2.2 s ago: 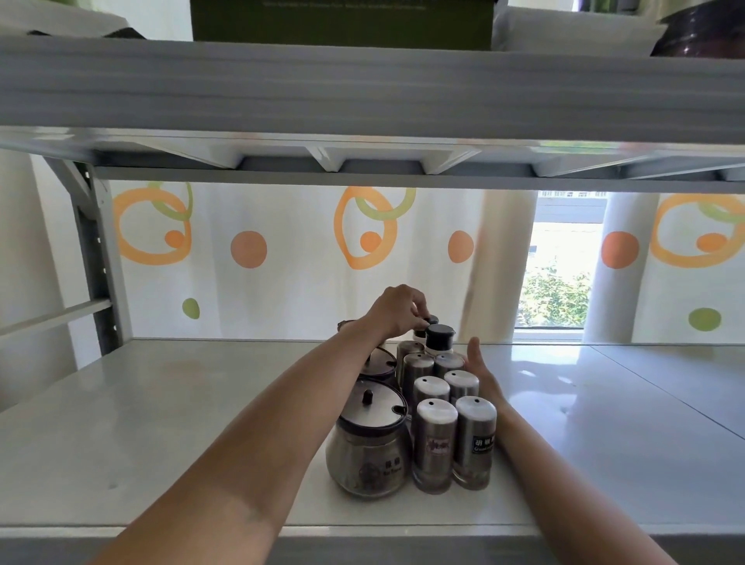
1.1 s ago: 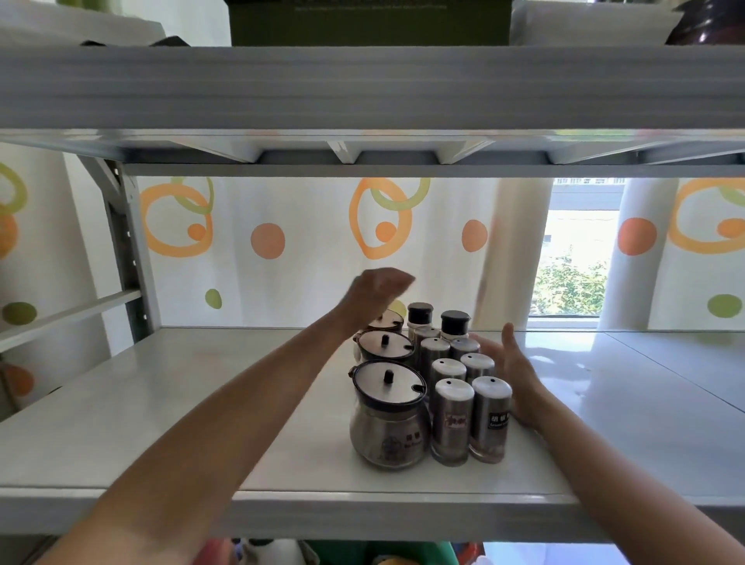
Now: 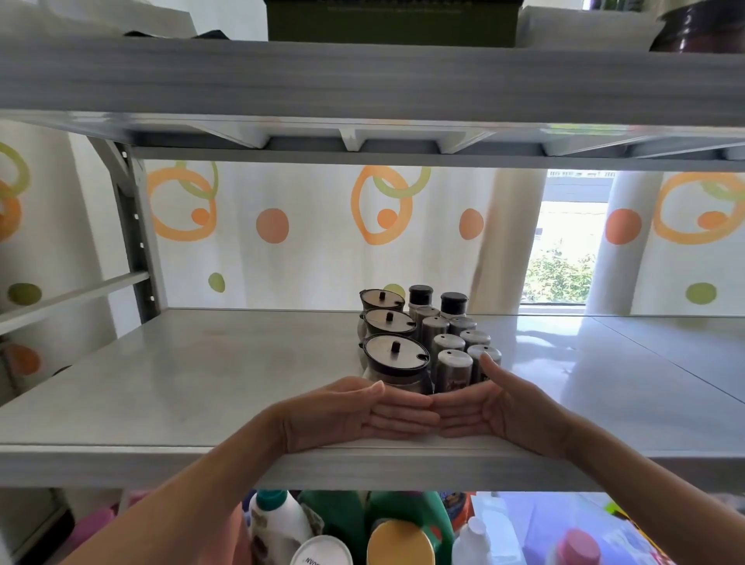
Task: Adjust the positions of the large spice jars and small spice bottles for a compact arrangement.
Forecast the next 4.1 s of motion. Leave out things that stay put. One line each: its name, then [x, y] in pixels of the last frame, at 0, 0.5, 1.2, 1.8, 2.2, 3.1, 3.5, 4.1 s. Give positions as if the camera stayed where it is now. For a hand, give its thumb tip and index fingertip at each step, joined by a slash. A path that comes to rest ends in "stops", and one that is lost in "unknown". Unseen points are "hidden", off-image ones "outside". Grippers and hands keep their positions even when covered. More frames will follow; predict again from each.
small steel shaker with red label: [454, 374] [451, 367] [447, 360] [444, 372] [444, 372] [447, 380] stops
left hand: [398, 388]/[431, 399] [398, 375]/[430, 392] [401, 362]/[431, 383] [334, 310]/[338, 312] [354, 308]/[390, 314] [338, 302]/[348, 304] [354, 294]/[382, 299] [333, 344]/[350, 366]
right hand: [478, 360]/[423, 406] [469, 349]/[419, 393] [463, 340]/[415, 384] [529, 328]/[506, 328] [500, 314]/[456, 320] [488, 302]/[452, 313] [483, 301]/[441, 316] [539, 341]/[500, 373]

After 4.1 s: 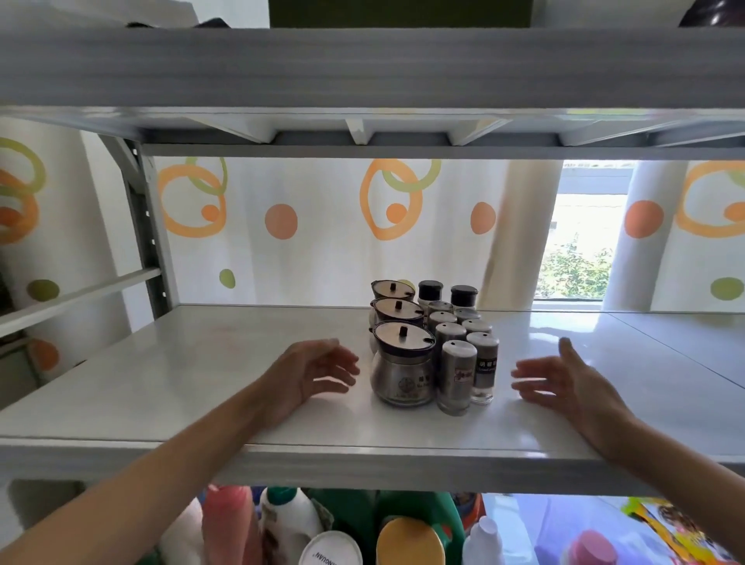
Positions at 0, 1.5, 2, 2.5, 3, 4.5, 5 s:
small steel shaker with red label: [456, 376] [457, 370] [460, 358] [456, 365] stops
left hand: [341, 341]/[358, 363] [438, 386]/[456, 377] [450, 345]/[467, 372] [446, 339]/[465, 356] [466, 359]/[463, 313] [432, 292]/[433, 285] [344, 277]/[359, 281]
right hand: [554, 339]/[512, 371] [498, 350]/[471, 378] [505, 340]/[455, 386] [515, 339]/[479, 383] [513, 311]/[477, 317] [500, 299]/[457, 313] [535, 320]/[494, 332]

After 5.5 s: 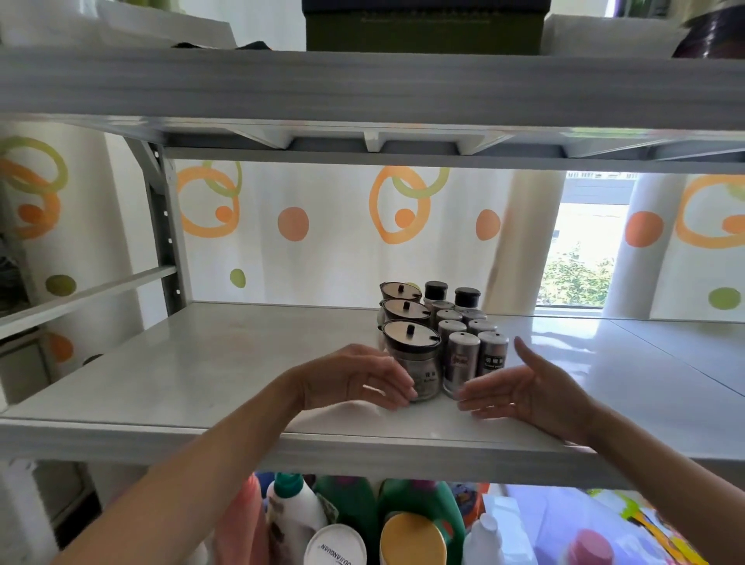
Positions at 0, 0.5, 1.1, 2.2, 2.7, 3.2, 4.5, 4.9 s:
left hand: [396, 364]/[415, 381] [408, 376]/[434, 377] [403, 373]/[429, 372] [377, 293]/[406, 303] [363, 294]/[373, 298] [366, 285]/[387, 293] [452, 350]/[471, 335] [460, 352]/[464, 339]
right hand: [510, 341]/[459, 392] [472, 336]/[427, 380] [470, 335]/[427, 382] [499, 300]/[459, 316] [501, 297]/[464, 314] [494, 294]/[457, 312] [455, 385]/[444, 377] [458, 381]/[444, 375]

